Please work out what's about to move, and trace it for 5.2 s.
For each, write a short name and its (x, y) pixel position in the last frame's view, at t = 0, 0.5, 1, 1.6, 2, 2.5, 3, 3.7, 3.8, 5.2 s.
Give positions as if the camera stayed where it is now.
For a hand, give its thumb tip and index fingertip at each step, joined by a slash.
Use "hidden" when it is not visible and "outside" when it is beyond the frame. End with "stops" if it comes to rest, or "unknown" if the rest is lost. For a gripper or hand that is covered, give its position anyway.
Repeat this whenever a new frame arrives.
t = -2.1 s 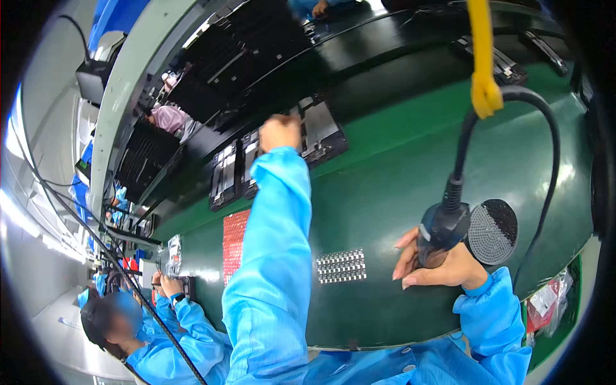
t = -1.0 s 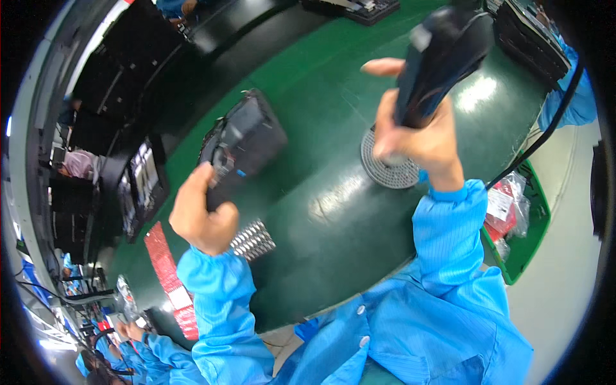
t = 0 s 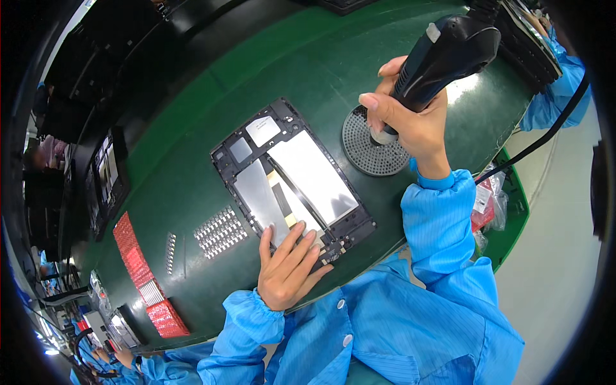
black electric screwdriver: (438, 67) (417, 71) (428, 109) (396, 157) (225, 157) (191, 134) (190, 124) (190, 137) (191, 135) (431, 79)
sheet of small metal clips: (220, 232) (220, 232) (220, 232) (220, 251) (195, 274) (195, 274) (195, 274) (195, 274) (195, 274) (218, 232)
left hand: (324, 272)/(315, 249) (320, 269)/(310, 248) (212, 244)/(198, 233) (210, 247)/(205, 242) (234, 204)/(234, 202) (246, 186)/(248, 185) (246, 185)/(245, 187) (236, 187)/(237, 190) (212, 192)/(216, 191) (223, 246)/(217, 248)
right hand: (364, 98)/(379, 75) (348, 105)/(363, 80) (387, 115)/(388, 68) (327, 184)/(344, 102) (200, 213)/(191, 153) (177, 199)/(173, 159) (177, 193)/(174, 164) (183, 203)/(172, 181) (182, 199)/(173, 175) (355, 117)/(373, 98)

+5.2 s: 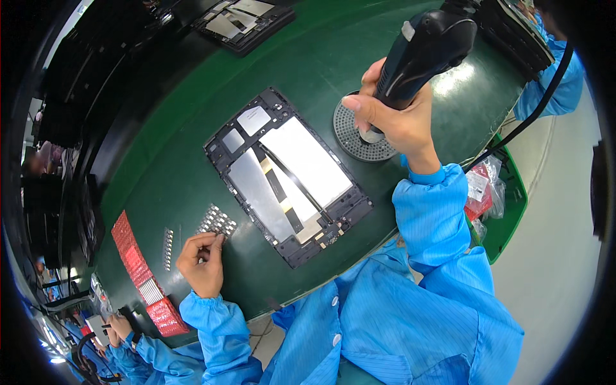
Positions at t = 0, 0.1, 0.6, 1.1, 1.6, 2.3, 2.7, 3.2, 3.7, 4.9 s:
black electric screwdriver: (419, 63) (417, 61) (247, 84) (190, 95) (194, 105) (340, 65) (353, 88) (340, 124) (350, 116) (442, 50)
black tablet frame with silver panels: (287, 178) (287, 178) (287, 178) (287, 178) (287, 178) (243, 175) (152, 128) (111, 165) stops
black tablet frame with silver panels: (243, 24) (243, 24) (243, 24) (243, 24) (243, 24) (243, 24) (243, 24) (195, 50) (186, 66) (292, 166)
sheet of small metal clips: (217, 224) (212, 224) (205, 234) (190, 237) (182, 236) (191, 238) stops
left hand: (222, 239)/(216, 241) (217, 239)/(211, 241) (257, 225)/(253, 215) (216, 218)/(212, 209) (200, 227)/(200, 216) (295, 238)/(281, 223) (159, 167)/(155, 166) (204, 98)/(198, 76) (188, 100)/(179, 84) (312, 249)/(318, 239)
right hand: (346, 101)/(363, 83) (344, 103)/(361, 84) (203, 168)/(195, 111) (175, 166)/(177, 140) (184, 178)/(177, 156) (274, 102)/(287, 53) (276, 146)/(289, 104) (279, 174)/(283, 138) (288, 167)/(292, 130) (374, 77)/(388, 55)

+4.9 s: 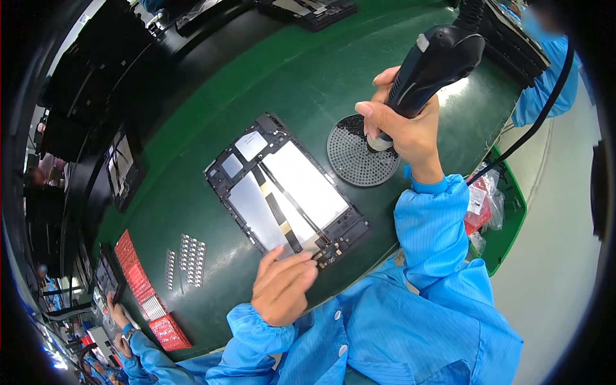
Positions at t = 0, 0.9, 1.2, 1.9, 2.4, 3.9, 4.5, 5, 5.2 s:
black electric screwdriver: (428, 72) (438, 89) (338, 113) (189, 136) (194, 133) (422, 82) (415, 79) (407, 76) (407, 75)
sheet of small metal clips: (193, 260) (193, 260) (193, 260) (193, 260) (193, 260) (218, 256) (211, 249) (200, 250) (201, 257)
left hand: (306, 272)/(311, 264) (236, 241)/(233, 235) (239, 212)/(238, 208) (243, 202)/(241, 203) (243, 203)/(242, 203) (199, 264)/(193, 259) (231, 259)/(226, 255) (226, 247)/(221, 244) (238, 250)/(232, 247)
right hand: (361, 106)/(374, 81) (365, 110)/(380, 70) (260, 177)/(263, 119) (177, 204)/(171, 176) (185, 197)/(177, 172) (354, 113)/(365, 89) (345, 112)/(360, 89) (340, 114)/(355, 93) (340, 113)/(356, 93)

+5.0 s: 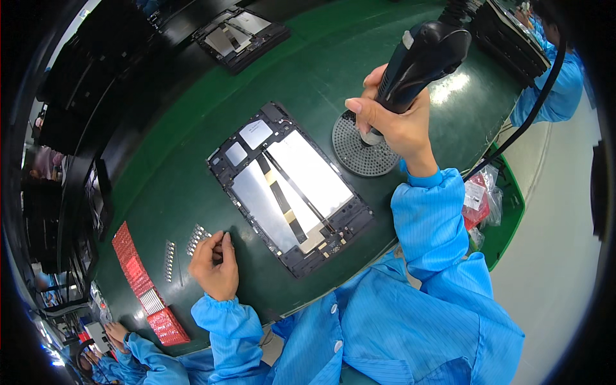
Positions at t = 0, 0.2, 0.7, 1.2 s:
black electric screwdriver: (416, 69) (416, 68) (413, 78) (200, 104)
left hand: (227, 238)/(222, 234) (239, 241)/(234, 238) (266, 236)/(262, 231) (215, 233)/(211, 232)
right hand: (350, 103)/(365, 84) (350, 102)/(365, 83) (332, 111)/(345, 63) (179, 175)/(179, 148)

